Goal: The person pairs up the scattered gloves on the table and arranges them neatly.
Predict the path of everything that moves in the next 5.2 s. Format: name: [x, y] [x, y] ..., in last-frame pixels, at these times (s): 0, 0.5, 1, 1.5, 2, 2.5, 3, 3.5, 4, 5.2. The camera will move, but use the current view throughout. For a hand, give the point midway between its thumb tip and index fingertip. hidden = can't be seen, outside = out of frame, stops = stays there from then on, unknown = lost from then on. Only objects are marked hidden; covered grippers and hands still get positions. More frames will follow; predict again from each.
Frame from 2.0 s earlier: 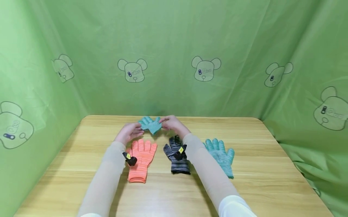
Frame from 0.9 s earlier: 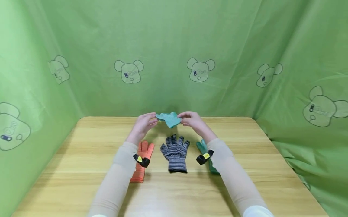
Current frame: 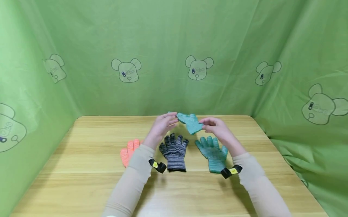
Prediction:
teal knit glove: [191, 123] [202, 127] [211, 133] [216, 141] [218, 145] [216, 151] [214, 153] stops
left hand: [184, 115] [194, 119] [203, 125] [208, 131] [211, 135] [210, 141] [209, 144] [208, 142] [207, 143] [209, 145]
right hand: [209, 124] [220, 130] [230, 137] [236, 145] [238, 150] [237, 156] [235, 160] [236, 153] [236, 145] [230, 149]

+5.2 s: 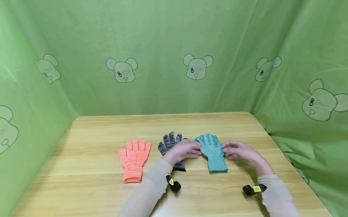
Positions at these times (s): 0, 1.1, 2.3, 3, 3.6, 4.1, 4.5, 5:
left hand: [209, 145] [210, 145] [209, 145] [207, 142] [205, 140] [213, 151] [215, 155] [213, 151]
right hand: [231, 148] [229, 146] [233, 148] [235, 147] [236, 147] [235, 151] stops

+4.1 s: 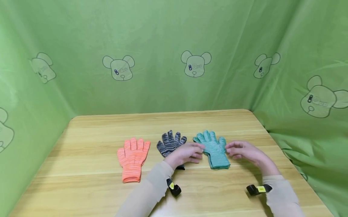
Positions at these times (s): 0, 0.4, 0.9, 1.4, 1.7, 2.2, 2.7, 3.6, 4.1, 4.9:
left hand: [212, 149] [214, 153] [212, 149] [206, 142] [206, 142] [206, 143] [206, 141] [207, 140] [216, 146] [215, 149]
right hand: [234, 149] [232, 153] [233, 151] [233, 138] [231, 137] [233, 139] [232, 140] [233, 139] [228, 133] [225, 136]

